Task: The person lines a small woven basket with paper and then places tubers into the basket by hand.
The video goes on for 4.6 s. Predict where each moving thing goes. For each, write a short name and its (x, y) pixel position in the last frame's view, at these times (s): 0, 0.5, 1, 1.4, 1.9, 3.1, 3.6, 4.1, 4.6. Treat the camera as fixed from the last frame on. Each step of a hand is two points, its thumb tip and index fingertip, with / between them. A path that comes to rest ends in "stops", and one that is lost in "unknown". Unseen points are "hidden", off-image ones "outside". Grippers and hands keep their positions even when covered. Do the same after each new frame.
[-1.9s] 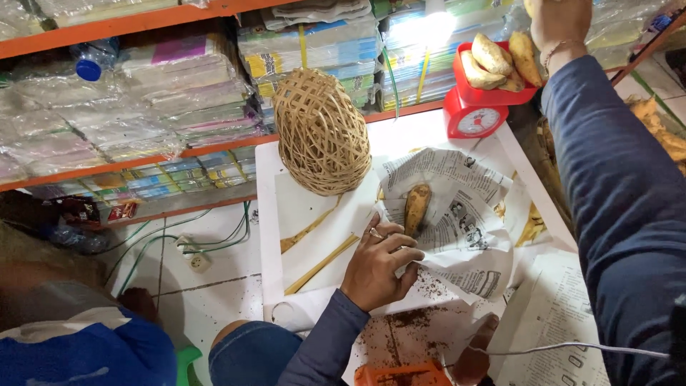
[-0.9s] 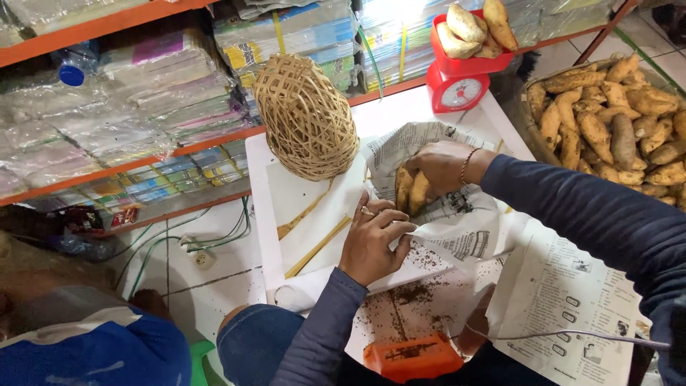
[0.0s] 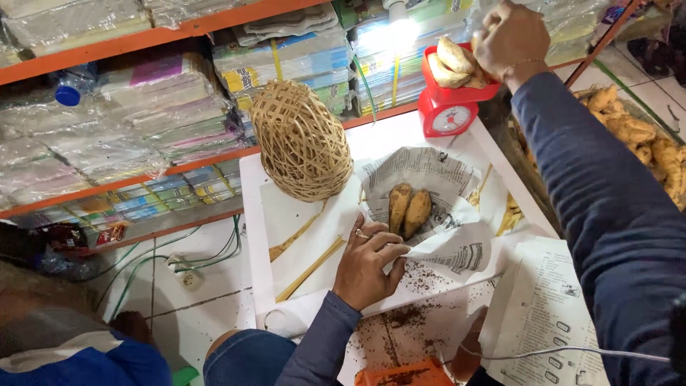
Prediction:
tapered orange tuber: (484, 54) (485, 45) (506, 79) (413, 198) (423, 220) (426, 213) stops
long brownish tuber: (454, 56) (454, 56) (454, 56) (454, 56) (454, 56) (447, 49) (456, 80) (392, 199) (390, 200)
right hand: (476, 37)/(486, 32) (479, 47)/(501, 41) (486, 32)/(482, 46) (416, 201)/(408, 175) (424, 213)/(427, 200) (442, 55)/(467, 37) (440, 109)/(445, 106) (393, 185)/(406, 195) (397, 202)/(410, 197)

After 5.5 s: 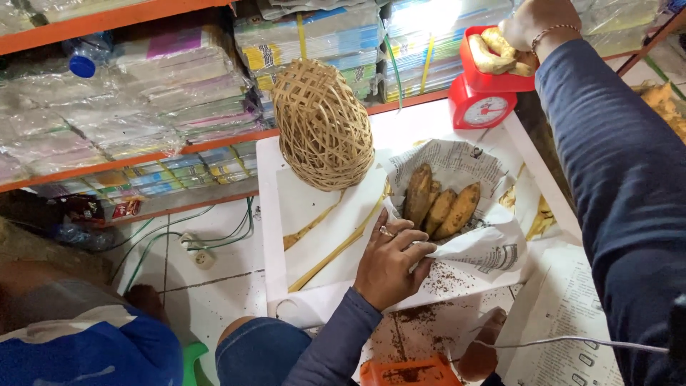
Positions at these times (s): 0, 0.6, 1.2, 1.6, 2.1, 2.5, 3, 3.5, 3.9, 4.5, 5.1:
long curved orange tuber: (502, 45) (507, 29) (532, 41) (428, 185) (439, 200) stops
plump pale orange tuber: (520, 55) (520, 55) (520, 55) (520, 55) (520, 55) (520, 55) (520, 55) (513, 50) (512, 49) (535, 27) (459, 200)
right hand: (497, 31)/(525, 21) (510, 44)/(532, 32) (507, 33)/(525, 31) (429, 172)/(437, 148) (435, 183)/(458, 165) (441, 191)/(448, 164) (518, 31)/(539, 29) (504, 61)/(541, 45) (505, 56)/(540, 41) (527, 14)/(555, 51) (463, 205)/(453, 168)

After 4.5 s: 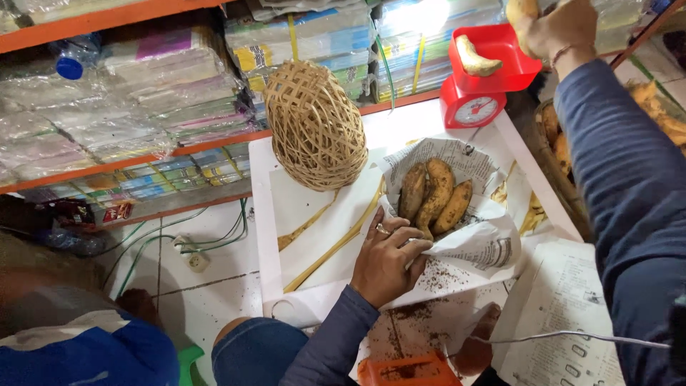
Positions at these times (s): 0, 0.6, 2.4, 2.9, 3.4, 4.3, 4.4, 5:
plump pale orange tuber: (524, 21) (453, 194) (458, 216) stops
bent greyish tuber: (474, 60) (474, 60) hidden hidden (528, 63) (443, 201) (441, 208) (426, 206)
right hand: (517, 9)/(544, 45) (457, 200)/(447, 163) unknown

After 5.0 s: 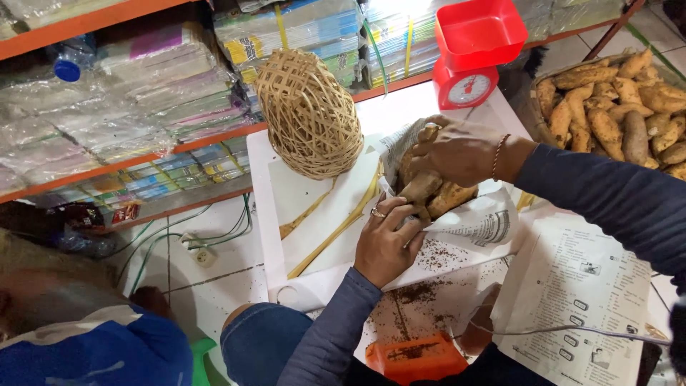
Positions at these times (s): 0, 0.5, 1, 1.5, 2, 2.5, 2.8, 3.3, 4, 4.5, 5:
bent greyish tuber: (422, 186) (432, 175) (423, 178) (428, 174) (432, 154) (432, 147) (437, 148) (433, 148) (446, 187) stops
left hand: (423, 228)/(425, 224) (426, 228)/(428, 223) (424, 230)/(429, 224) (427, 231)/(430, 225) (443, 194)/(434, 178) (435, 188)/(416, 154) (439, 183)/(419, 138) (429, 181)/(408, 134) (442, 200)/(425, 160) (431, 204)/(415, 191) (431, 190)/(423, 181)
right hand: (442, 173)/(415, 173) (449, 160)/(417, 154) (448, 178)/(435, 173) (440, 141)/(418, 147) (442, 159)/(449, 143) (442, 166)/(444, 139) (439, 167)/(442, 140) (436, 159)/(443, 144) (508, 100)/(516, 79) (510, 108)/(518, 87) (513, 107)/(523, 89)

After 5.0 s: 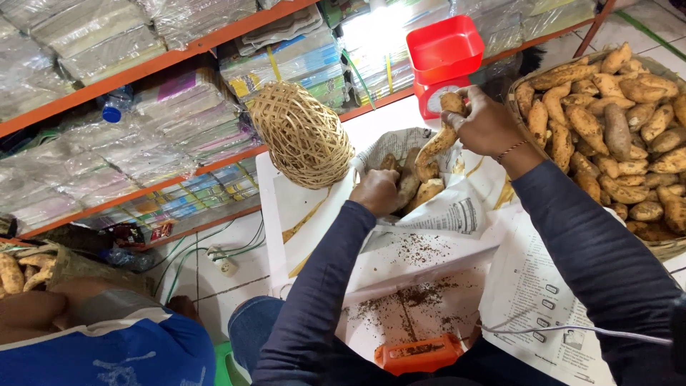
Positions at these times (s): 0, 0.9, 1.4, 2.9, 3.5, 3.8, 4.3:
long curved orange tuber: (438, 143) (401, 168) (394, 174) (378, 182) stops
left hand: (402, 191)/(396, 184) (394, 207)/(393, 202) (386, 214)/(391, 208) (390, 229)/(387, 222) stops
right hand: (447, 114)/(459, 97) (403, 147)/(412, 141) (395, 147)/(405, 144) (402, 165)/(388, 157) (387, 164)/(383, 164) (412, 156)/(394, 147) (416, 156)/(399, 146)

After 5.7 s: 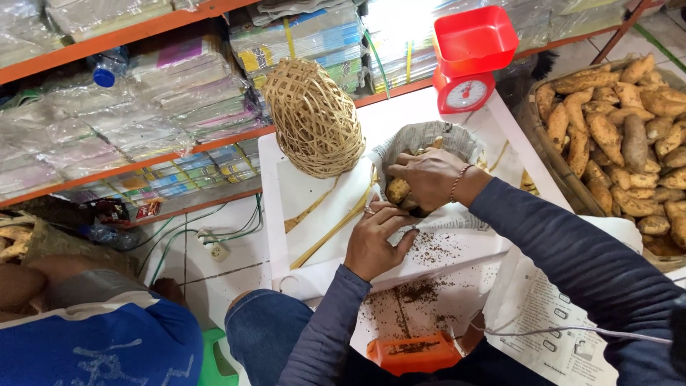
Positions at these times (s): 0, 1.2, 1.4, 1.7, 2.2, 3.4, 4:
long curved orange tuber: (399, 188) (404, 181) (406, 181) (409, 177) (413, 149) (418, 158) (415, 159)
bent greyish tuber: (423, 190) (423, 190) (423, 190) (423, 190) (423, 190) (450, 178) (471, 184)
left hand: (416, 228)/(415, 220) (419, 230)/(416, 223) (419, 231)/(416, 225) (424, 228)/(416, 218) (415, 185)/(408, 172) (425, 206)/(412, 153) (410, 200)/(405, 156)
right hand: (405, 193)/(396, 179) (417, 188)/(398, 174) (421, 169)/(390, 154) (436, 124)/(420, 119) (460, 139)/(456, 122) (451, 197)/(439, 172) (450, 206)/(443, 181)

